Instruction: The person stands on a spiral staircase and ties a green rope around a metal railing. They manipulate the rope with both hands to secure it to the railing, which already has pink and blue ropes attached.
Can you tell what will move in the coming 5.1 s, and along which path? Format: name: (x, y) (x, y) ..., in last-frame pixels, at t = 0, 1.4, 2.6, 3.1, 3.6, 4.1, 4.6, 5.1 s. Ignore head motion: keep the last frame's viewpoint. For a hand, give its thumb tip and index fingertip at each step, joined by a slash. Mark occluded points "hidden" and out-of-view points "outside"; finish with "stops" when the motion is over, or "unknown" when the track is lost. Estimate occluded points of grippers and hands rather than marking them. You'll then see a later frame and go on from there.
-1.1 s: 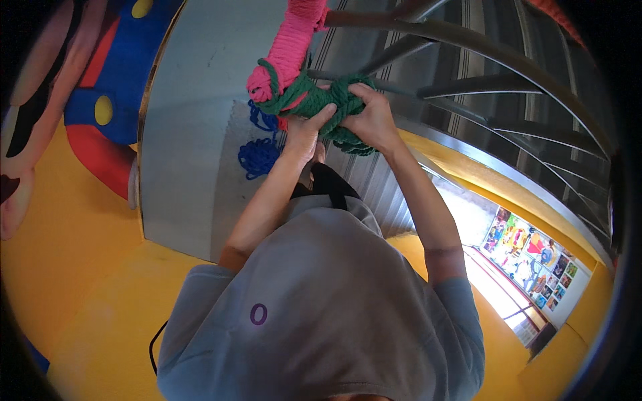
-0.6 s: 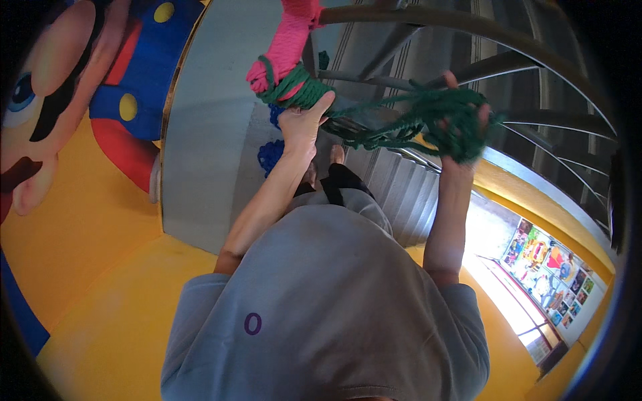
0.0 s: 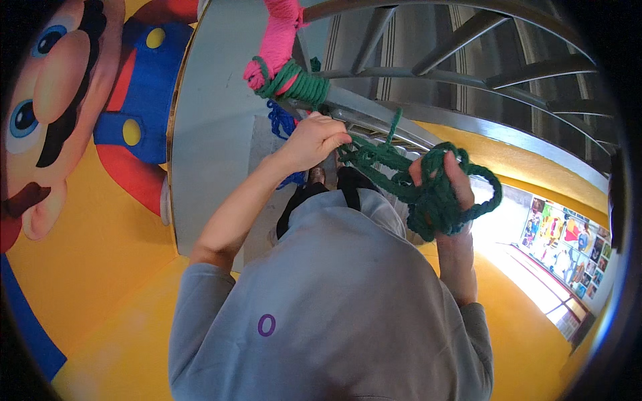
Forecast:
green rope bundle: (439, 190) (428, 240) (399, 250) (416, 251) (411, 256) (400, 259) (398, 258) (407, 256)
left hand: (346, 141)/(339, 139) (301, 95)/(312, 82) (300, 85)/(317, 71) (300, 95)/(317, 80) (277, 95)/(302, 69) (309, 91)/(314, 61) (268, 94)/(301, 54) (288, 94)/(301, 61)
right hand: (450, 156)/(433, 173) (457, 214)/(446, 217) (426, 234)/(416, 238) (437, 232)/(428, 243) (431, 233)/(421, 239) (411, 239)/(400, 241) (398, 240)/(394, 236) (416, 241)/(408, 232)

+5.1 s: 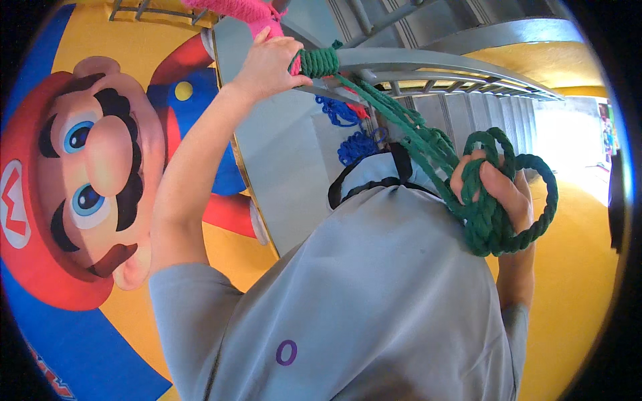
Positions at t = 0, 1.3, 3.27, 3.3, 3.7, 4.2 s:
green rope bundle: (488, 198) (485, 204) (478, 213) (478, 212) (478, 212) (526, 103)
left hand: (308, 80)/(302, 46) (292, 76)/(297, 46) (344, 72)/(359, 73) (345, 71)/(360, 71) (350, 71)/(360, 73) (356, 69)/(368, 70)
right hand: (487, 174)/(475, 166) (482, 178)/(466, 179) (467, 186)/(465, 206) (468, 187)/(466, 206) (473, 177)/(456, 196) (509, 76)/(502, 51)

